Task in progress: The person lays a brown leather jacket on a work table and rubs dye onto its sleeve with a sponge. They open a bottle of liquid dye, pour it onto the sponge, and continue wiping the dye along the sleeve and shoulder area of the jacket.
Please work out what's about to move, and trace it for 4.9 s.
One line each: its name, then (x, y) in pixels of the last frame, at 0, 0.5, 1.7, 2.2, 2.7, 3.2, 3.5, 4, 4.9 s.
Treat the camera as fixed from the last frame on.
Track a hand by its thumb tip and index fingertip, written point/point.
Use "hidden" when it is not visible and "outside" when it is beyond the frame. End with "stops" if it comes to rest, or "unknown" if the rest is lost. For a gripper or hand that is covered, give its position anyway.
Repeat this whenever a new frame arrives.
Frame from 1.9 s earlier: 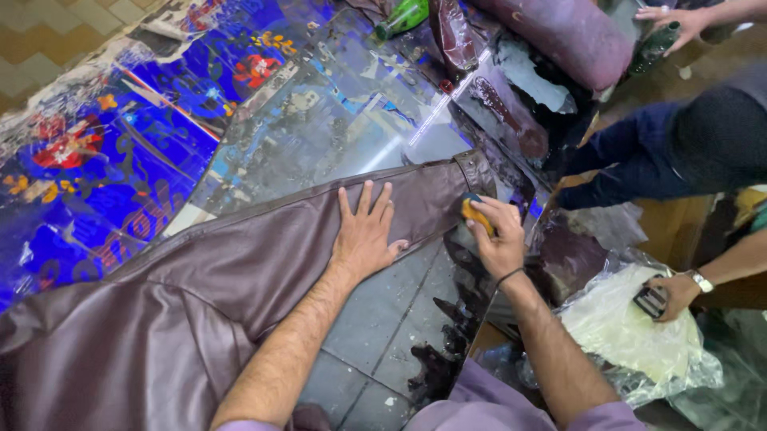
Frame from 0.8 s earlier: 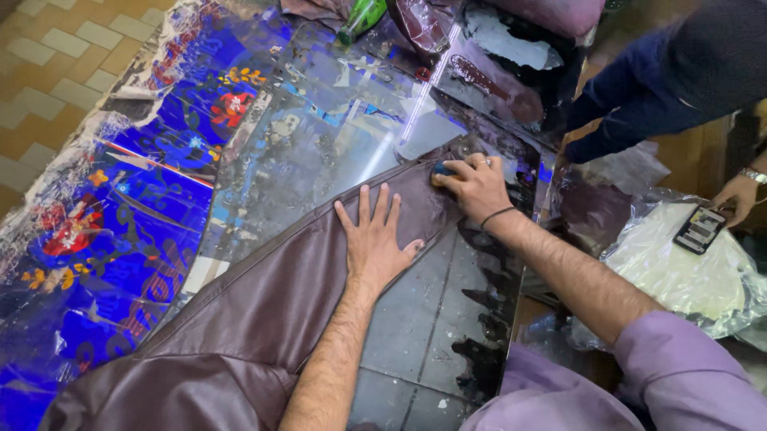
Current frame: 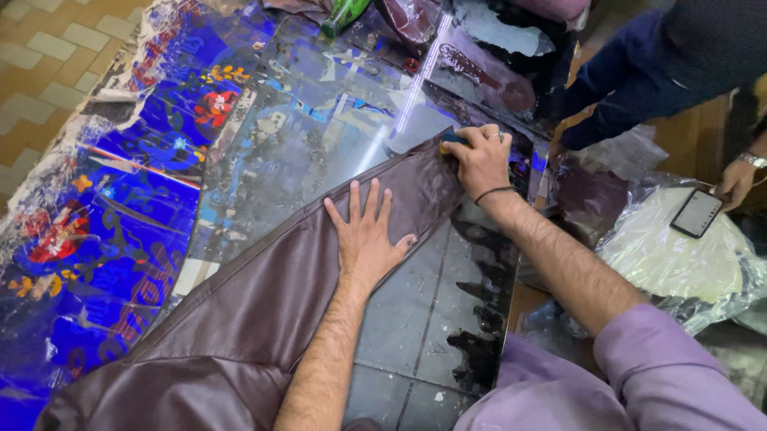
yellow and blue sponge: (451, 141) (449, 188) (380, 198) (413, 173) (440, 210) (478, 162) (416, 235) (407, 244) (388, 176)
left hand: (412, 240)/(385, 191) (395, 260)/(370, 196) (398, 260)/(365, 181) (398, 261)/(362, 180) (398, 261)/(363, 183) (368, 279)/(341, 214) (365, 294)/(329, 224) (367, 293)/(329, 224) (369, 296)/(323, 219)
right hand: (455, 156)/(444, 149) (454, 205)/(443, 196) (390, 206)/(380, 200) (423, 180)/(416, 174) (457, 220)/(442, 213) (477, 172)/(478, 154) (431, 241)/(412, 241) (423, 255)/(406, 247) (393, 195)/(385, 183)

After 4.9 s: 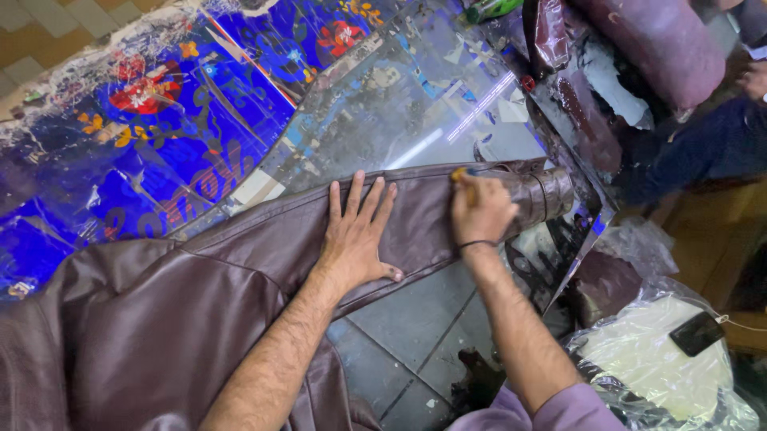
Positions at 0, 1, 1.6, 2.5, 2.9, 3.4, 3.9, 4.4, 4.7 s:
yellow and blue sponge: (461, 176) (477, 177) (392, 183) (464, 176) (319, 193) (385, 181) (336, 219) (380, 219) (376, 198)
left hand: (397, 280)/(388, 189) (401, 243)/(390, 169) (380, 239)/(362, 151) (338, 248)/(337, 194) (329, 261)/(299, 193) (333, 256)/(302, 191) (336, 271)/(306, 196) (335, 270)/(305, 196) (340, 282)/(307, 200)
right hand: (456, 196)/(456, 181) (455, 182)/(458, 176) (398, 195)/(396, 184) (453, 184)/(452, 178) (332, 207)/(329, 197) (389, 194)/(383, 189) (368, 218)/(354, 215) (401, 221)/(387, 217) (384, 225)/(368, 227)

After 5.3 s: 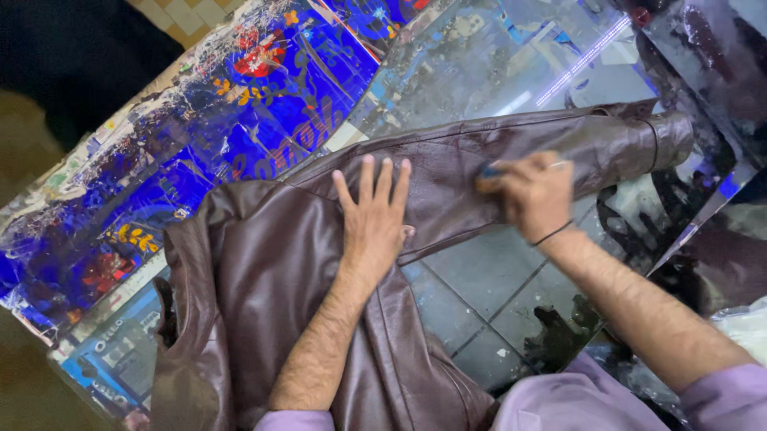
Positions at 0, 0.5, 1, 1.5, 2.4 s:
yellow and blue sponge: (489, 178) (423, 191) (438, 212) (436, 246) (428, 223)
left hand: (413, 231)/(405, 161) (425, 254)/(388, 181) (418, 264)/(392, 183) (420, 264)/(393, 182) (413, 268)/(384, 187)
right hand: (503, 190)/(490, 188) (440, 207)/(431, 209) (451, 232)/(436, 231) (470, 252)/(451, 245) (458, 215)/(449, 208)

